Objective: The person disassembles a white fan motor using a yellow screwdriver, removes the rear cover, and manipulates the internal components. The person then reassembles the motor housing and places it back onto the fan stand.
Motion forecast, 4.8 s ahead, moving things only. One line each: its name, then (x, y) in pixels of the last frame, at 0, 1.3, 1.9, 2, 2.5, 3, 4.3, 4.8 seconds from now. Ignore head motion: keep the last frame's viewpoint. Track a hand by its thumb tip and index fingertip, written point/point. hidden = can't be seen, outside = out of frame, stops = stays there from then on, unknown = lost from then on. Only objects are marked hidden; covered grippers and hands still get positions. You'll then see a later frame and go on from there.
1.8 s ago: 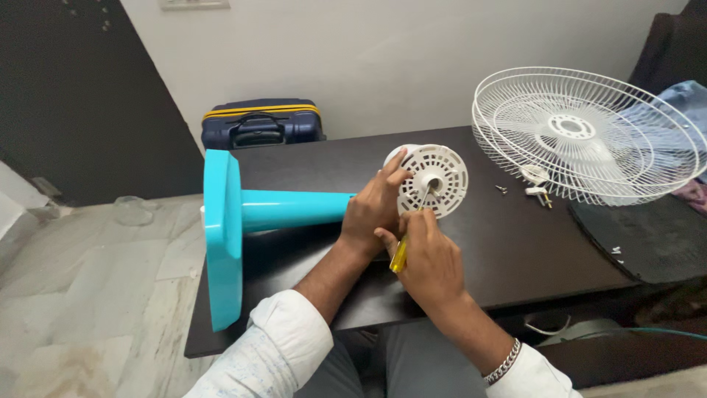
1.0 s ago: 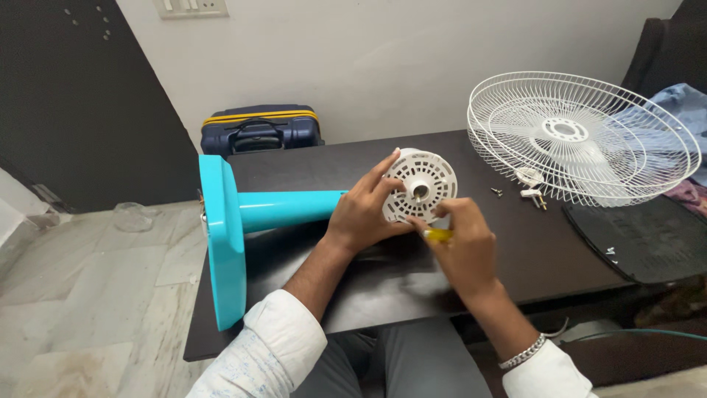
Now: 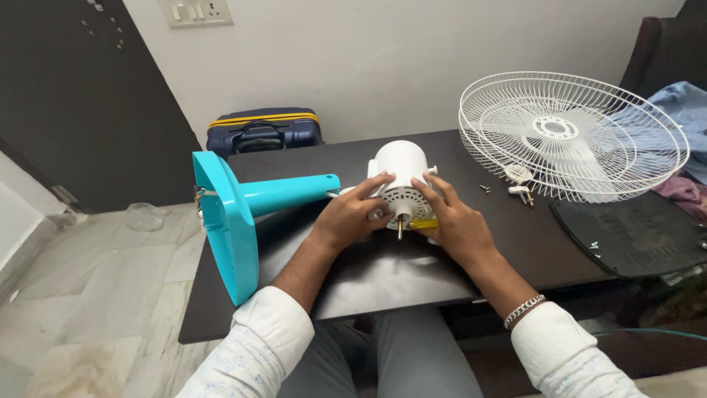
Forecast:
yellow screwdriver: (424, 223) (428, 227) (426, 227) (426, 226) (426, 226) (427, 227) (442, 221) (489, 246)
round white vented motor cover: (403, 208) (408, 208) (402, 207) (402, 206) (401, 205) (402, 206) (408, 205) (416, 194)
left hand: (391, 216)/(384, 210) (384, 218)/(380, 213) (384, 210)/(374, 201) (383, 212)/(373, 200) (381, 212)/(371, 203) (382, 214)/(373, 203) (368, 231)/(364, 226) (424, 253)/(423, 245)
right hand: (419, 232)/(416, 181) (423, 226)/(416, 178) (421, 224)/(414, 182) (421, 223)/(414, 182) (418, 224)/(413, 183) (418, 226)/(413, 185) (408, 223)/(422, 187) (437, 249)/(427, 239)

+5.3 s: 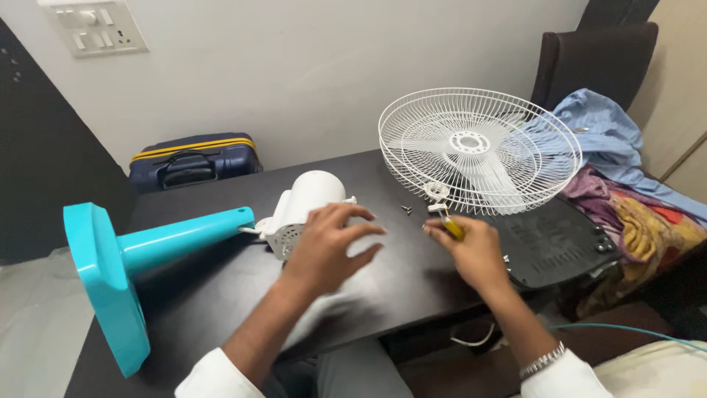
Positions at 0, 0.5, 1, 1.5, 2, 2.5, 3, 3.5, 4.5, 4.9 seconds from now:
white fan motor housing: (312, 199) (308, 203) (308, 206) (305, 208) (306, 206) (307, 204) (300, 207) (296, 206) (301, 205) (302, 207)
yellow screwdriver: (453, 228) (409, 213) (394, 220) (384, 229) (400, 244) stops
round white vented motor cover: (287, 240) (296, 238) (285, 245) (279, 252) (279, 251) (282, 248) (281, 247) (272, 244) (276, 247) (273, 250)
left hand: (377, 251)/(379, 235) (296, 236)/(296, 214) (291, 247)/(282, 217) (293, 246)/(266, 223) (291, 245)/(264, 230) (292, 245)/(269, 230) (293, 243)/(271, 234) (285, 242)/(273, 235) (293, 251)/(277, 233) (288, 245)/(272, 240)
right hand: (429, 232)/(431, 224) (412, 219)/(412, 208) (395, 228)/(397, 195) (396, 240)/(396, 233) (393, 243)/(400, 224) (317, 201)/(327, 166) (316, 203)/(298, 195) (309, 210)/(297, 194) (311, 227)/(300, 198) (312, 229)/(304, 198)

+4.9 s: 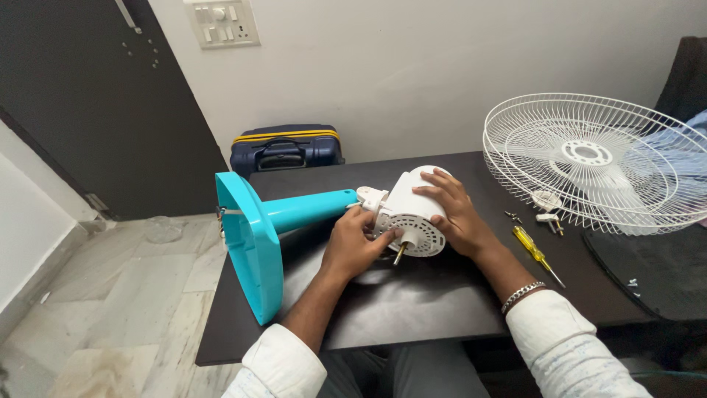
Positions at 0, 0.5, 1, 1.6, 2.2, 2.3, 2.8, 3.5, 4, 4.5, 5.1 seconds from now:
white fan motor housing: (418, 199) (407, 189) (417, 206) (426, 220) (426, 219) (427, 219) (425, 209) (420, 213) (422, 216) stops
turquoise fan stand: (266, 226) (250, 229) (240, 227) (242, 241) (243, 242) (244, 242) (241, 242) (257, 244) (261, 243) (265, 236) (266, 242)
round white vented motor cover: (412, 235) (409, 222) (418, 209) (430, 196) (429, 193) (429, 194) (424, 197) (413, 205) stops
left hand: (402, 234)/(382, 227) (394, 220)/(370, 223) (375, 217)/(369, 192) (392, 225)/(388, 189) (393, 216)/(390, 185) (393, 216)/(391, 190) (385, 219)/(386, 195) (408, 243)/(415, 217) (403, 234)/(406, 209) (397, 231)/(401, 210) (401, 235)/(406, 215)
right hand: (430, 222)/(416, 191) (420, 256)/(427, 188) (414, 243)/(436, 176) (429, 232)/(448, 167) (426, 229)/(450, 166) (425, 230)/(451, 166) (416, 237)/(465, 163) (405, 242)/(457, 168) (402, 237)/(446, 173) stops

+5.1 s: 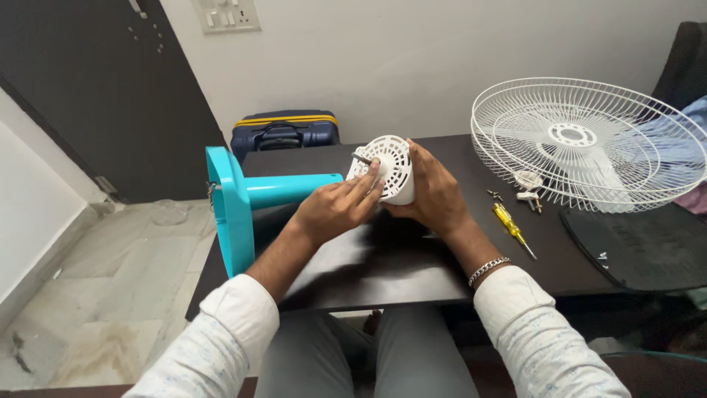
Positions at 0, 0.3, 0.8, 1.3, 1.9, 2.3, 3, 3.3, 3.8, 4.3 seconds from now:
turquoise fan stand: (246, 198) (258, 194) (258, 188) (253, 188) (247, 192) (241, 194) stops
round white vented motor cover: (384, 167) (379, 180) (376, 201) (378, 207) (379, 206) (371, 209) (370, 209) (369, 209) (370, 208) (375, 200)
left hand: (376, 197)/(379, 178) (379, 219)/(373, 190) (375, 208)/(374, 169) (386, 212)/(370, 179) (381, 209)/(368, 184) (363, 177)/(360, 156) (310, 170)/(315, 132) (327, 172)/(322, 139) (379, 232)/(367, 165) (381, 238)/(385, 163)
right hand: (381, 204)/(415, 141) (385, 215)/(404, 151) (388, 222)/(391, 170) (387, 223)/(387, 178) (393, 204)/(385, 174) (389, 215)/(385, 176) (390, 220)/(384, 177) (391, 220)/(384, 177) (391, 222)/(388, 180) (392, 225)/(390, 171)

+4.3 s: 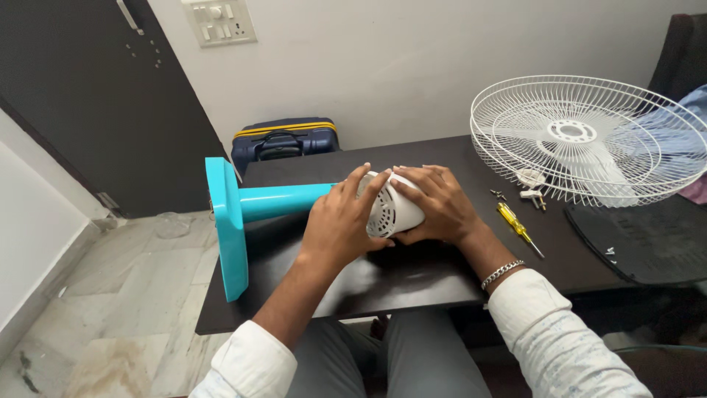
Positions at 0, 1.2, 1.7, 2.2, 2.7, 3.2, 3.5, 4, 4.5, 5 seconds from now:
white fan motor housing: (407, 202) (406, 204) (397, 199) (395, 200) (396, 199) (394, 202) (391, 208) (402, 205) stops
turquoise fan stand: (244, 210) (244, 210) (244, 210) (244, 210) (249, 208) (251, 210) (251, 211) (262, 208) (254, 211) (254, 211)
round white vented motor cover: (378, 210) (384, 208) (373, 210) (369, 211) (360, 214) (358, 216) (353, 217) (370, 231) (366, 234) (352, 247)
left hand: (385, 247)/(386, 172) (382, 237)/(395, 177) (379, 237)/(368, 182) (383, 239)/(395, 196) (385, 249)/(389, 223) (381, 236)/(382, 223) (378, 232)/(378, 221) (376, 228)/(382, 213) (396, 264)/(352, 199) (371, 276)/(341, 201)
right hand: (396, 233)/(392, 180) (390, 230)/(396, 177) (387, 233)/(390, 174) (388, 234)/(388, 179) (388, 241)/(380, 198) (387, 240)/(379, 199) (387, 242)/(376, 198) (400, 233)/(397, 183) (405, 240)/(394, 190) (407, 240)/(399, 189)

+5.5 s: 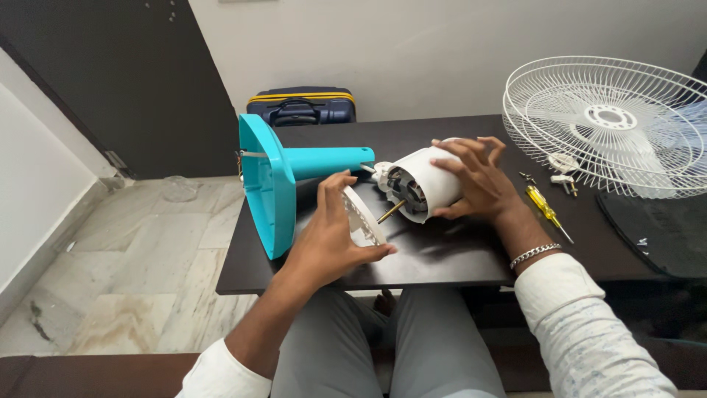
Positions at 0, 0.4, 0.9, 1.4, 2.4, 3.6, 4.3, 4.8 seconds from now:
white fan motor housing: (430, 179) (444, 176) stops
round white vented motor cover: (363, 218) (394, 203) (440, 211) (542, 237) outside outside (606, 140) (610, 147)
left hand: (395, 252)/(347, 174) (429, 237)/(375, 162) (465, 250)/(422, 162) (391, 378)/(374, 256) (466, 369)/(470, 331) (442, 172)/(444, 161) (424, 177)/(424, 166) (400, 172)/(406, 163)
right hand: (430, 219)/(432, 161) (429, 246)/(438, 200) (458, 244)/(469, 239) (567, 250)/(582, 245) outside outside (613, 166)/(620, 155) (601, 146)/(609, 135)

